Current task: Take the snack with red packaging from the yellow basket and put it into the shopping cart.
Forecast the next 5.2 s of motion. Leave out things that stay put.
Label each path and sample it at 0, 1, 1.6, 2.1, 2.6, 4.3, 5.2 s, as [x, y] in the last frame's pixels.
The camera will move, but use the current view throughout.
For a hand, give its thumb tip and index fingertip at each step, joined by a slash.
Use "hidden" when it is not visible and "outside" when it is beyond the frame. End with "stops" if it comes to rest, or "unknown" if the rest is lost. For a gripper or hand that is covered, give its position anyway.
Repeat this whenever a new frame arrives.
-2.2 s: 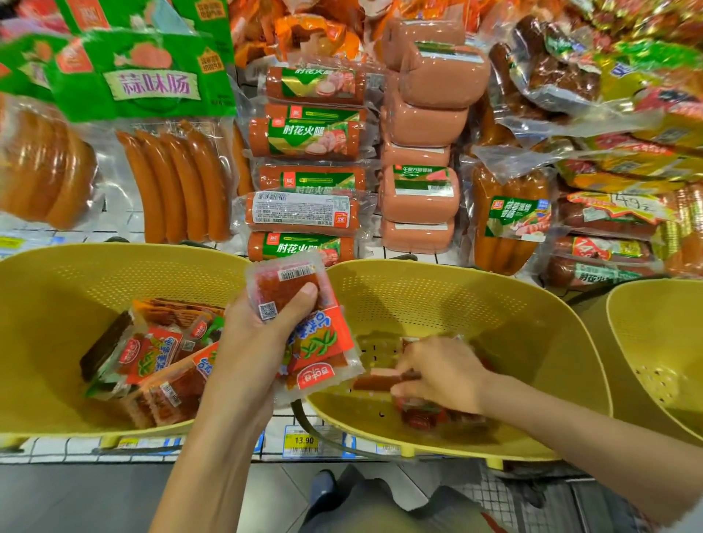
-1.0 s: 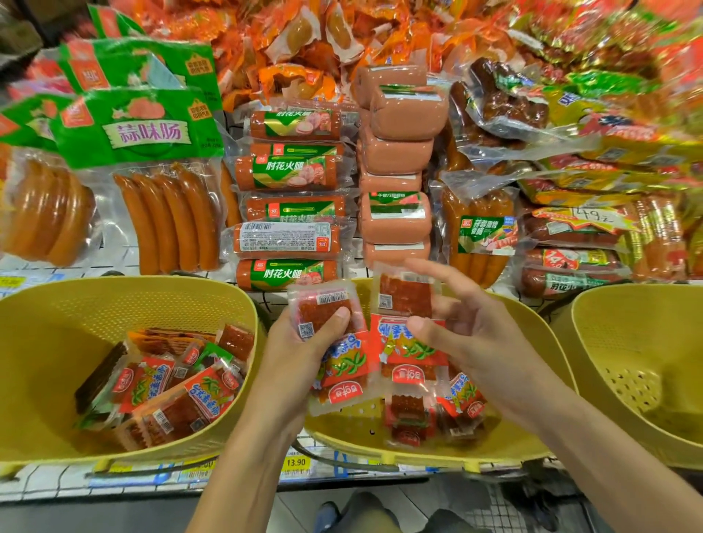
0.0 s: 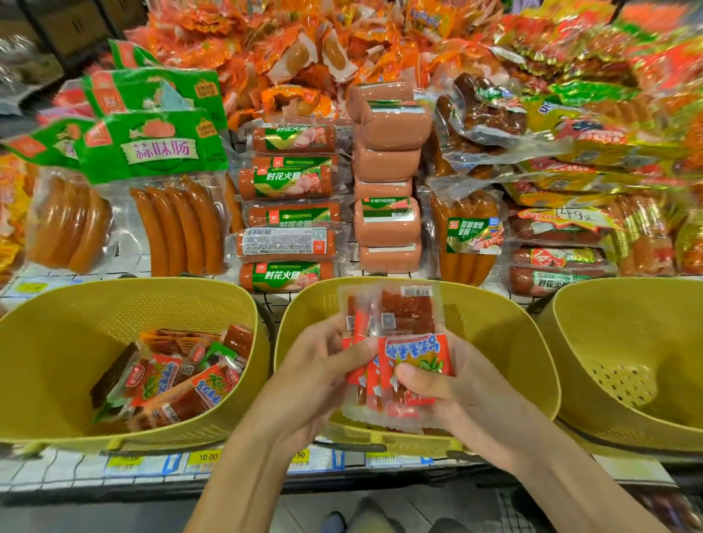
stack of red sausage snack packs: [390, 352] [408, 348] [401, 383] outside outside [677, 512] hidden
red sausage snack pack: [412, 349] [456, 350] [528, 435] outside outside outside outside
left hand: [386, 348]/[394, 318] [401, 344]/[402, 328] [421, 371]/[429, 345] outside outside [668, 503]/[664, 492] outside
right hand: [389, 376]/[374, 321] [435, 374]/[419, 320] [500, 449]/[489, 394] outside outside outside outside

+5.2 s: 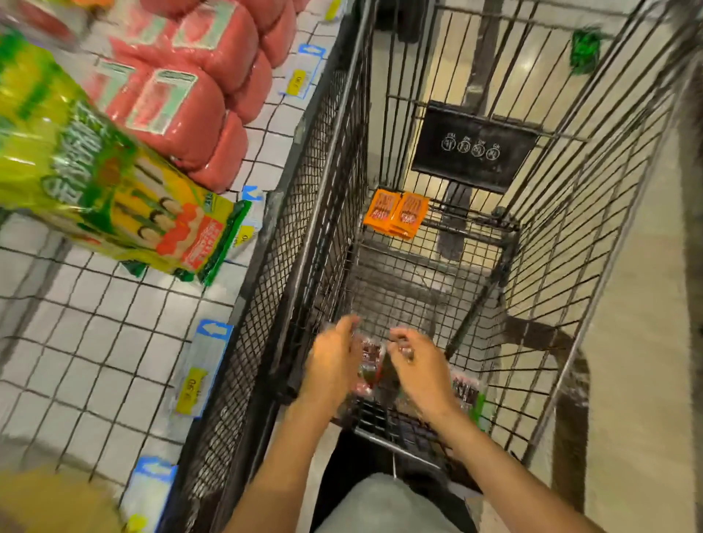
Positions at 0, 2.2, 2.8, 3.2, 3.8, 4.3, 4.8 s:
right hand: [389, 342]/[388, 327] outside unknown

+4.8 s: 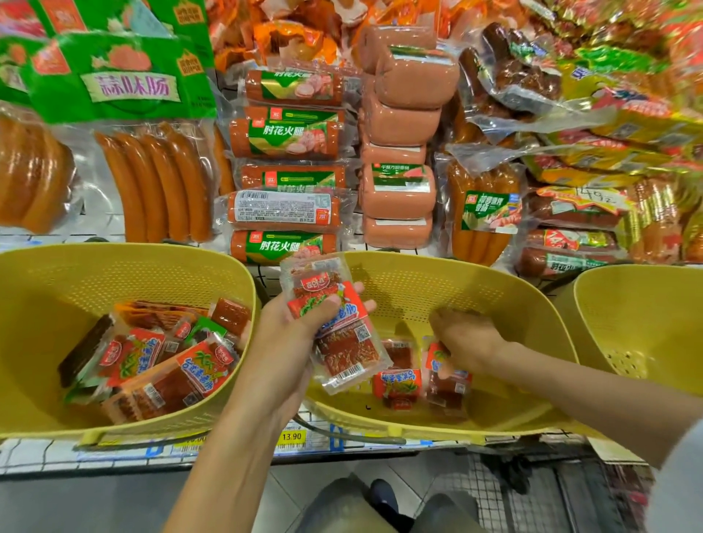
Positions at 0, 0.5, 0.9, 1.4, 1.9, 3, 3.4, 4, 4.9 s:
red sausage snack pack: [446, 377] [459, 351] [339, 330] [314, 320] [303, 319] hidden hidden hidden hidden
red sausage snack pack: [397, 377] [397, 377] [397, 377] [386, 368] [402, 349] [303, 318] hidden hidden hidden
red sausage snack pack: hidden hidden hidden hidden [380, 366] [376, 365] [355, 304] [336, 316] hidden
red sausage snack pack: hidden hidden [447, 381] [447, 381] [447, 381] [447, 381] [447, 381] [433, 374] [338, 309]
left hand: [341, 296]/[345, 268] [344, 282]/[355, 272] [352, 318]/[343, 289] [330, 310]/[321, 278] [318, 305]/[318, 278] [311, 300]/[312, 282] [324, 262]/[331, 255] [338, 288]/[331, 269] [345, 293]/[326, 266]
right hand: [440, 368]/[436, 326] [437, 290]/[430, 304] [384, 265]/[378, 266] [377, 370]/[396, 334] [396, 327]/[393, 336] [375, 360]/[379, 331] [368, 283]/[373, 286] [417, 381]/[433, 385] [384, 312]/[416, 358]

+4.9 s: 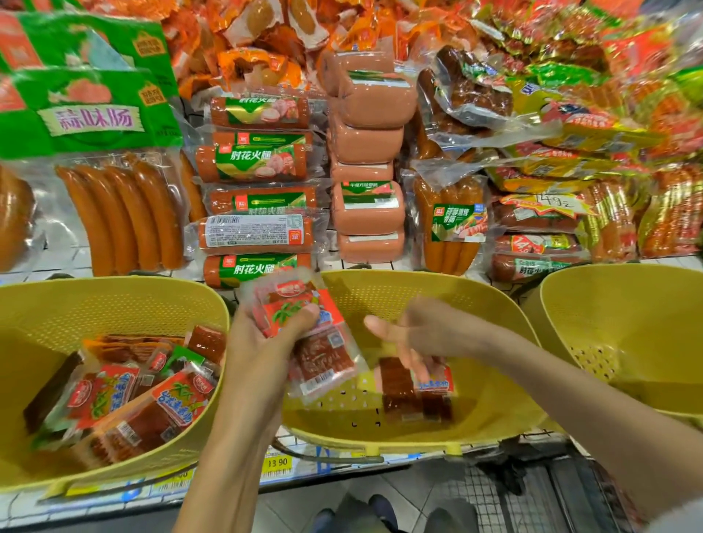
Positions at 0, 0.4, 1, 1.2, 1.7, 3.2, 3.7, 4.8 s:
red sausage snack pack: [311, 332] [282, 346] [284, 346] [283, 349] hidden hidden hidden hidden
red sausage snack pack: [400, 389] [398, 384] [372, 377] [364, 377] [331, 314] hidden hidden hidden
red sausage snack pack: [435, 390] [435, 390] [435, 390] [435, 390] hidden [361, 305] [366, 331] [439, 337]
left hand: [319, 314]/[300, 287] [296, 327]/[278, 291] [297, 328]/[284, 294] [294, 327]/[282, 293] [307, 278]/[304, 274] [331, 296]/[323, 281] [375, 314]/[350, 286] [378, 320]/[388, 309]
right hand: [360, 329]/[395, 372] [386, 393]/[400, 398] [386, 359]/[392, 362] [373, 377]/[385, 372] [333, 333]/[341, 344] [386, 327]/[392, 313] [406, 305]/[387, 296] [442, 355]/[396, 324]

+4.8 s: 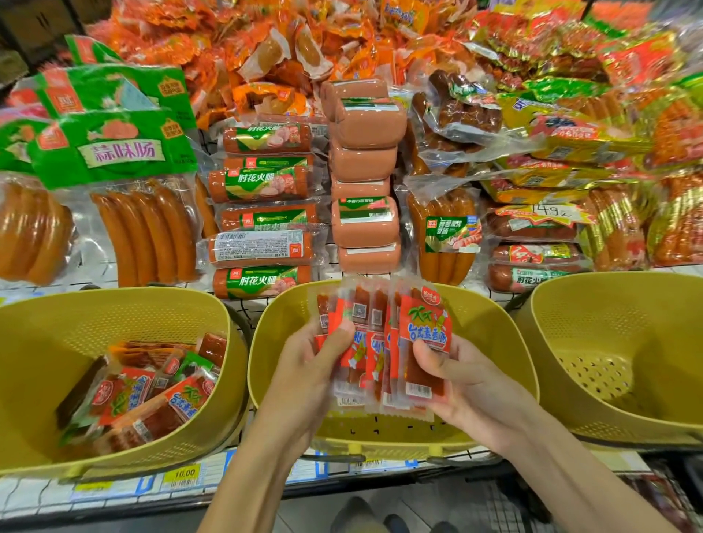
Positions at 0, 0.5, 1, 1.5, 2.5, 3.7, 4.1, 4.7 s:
red sausage snack pack: hidden [343, 347] [344, 351] [361, 355] outside [693, 502] [646, 495] [637, 491]
red sausage snack pack: [423, 343] [431, 347] [441, 347] [448, 354] outside outside [673, 532] outside
left hand: [357, 324]/[370, 315] [378, 331]/[359, 320] [384, 334]/[370, 323] [394, 326]/[401, 328] outside outside [679, 491]/[687, 504] [662, 488]/[656, 475]
right hand: [410, 355]/[377, 329] [414, 358]/[399, 333] [428, 358]/[410, 330] [439, 364]/[418, 333] outside outside outside outside

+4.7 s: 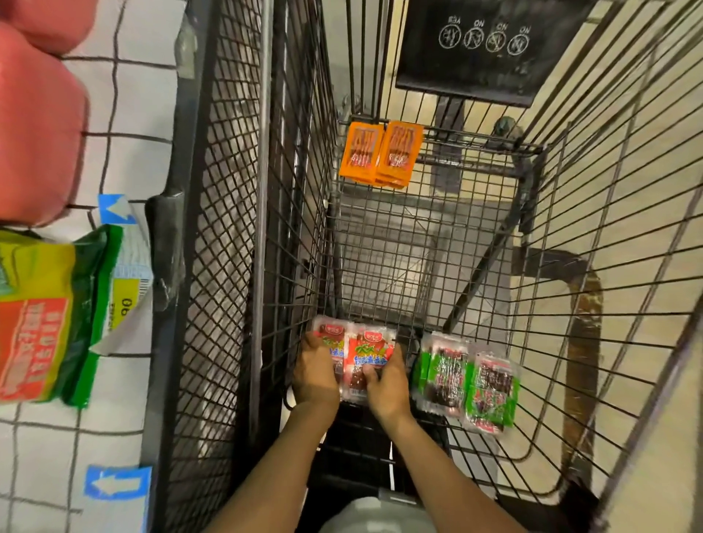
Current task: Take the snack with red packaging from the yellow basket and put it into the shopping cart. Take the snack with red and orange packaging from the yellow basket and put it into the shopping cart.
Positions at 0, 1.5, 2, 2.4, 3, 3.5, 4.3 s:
left hand: [320, 356]/[311, 337] [325, 357]/[317, 339] outside/[298, 530] outside outside unknown
right hand: [369, 369]/[387, 347] [377, 373]/[395, 355] [454, 525]/[428, 480] outside unknown

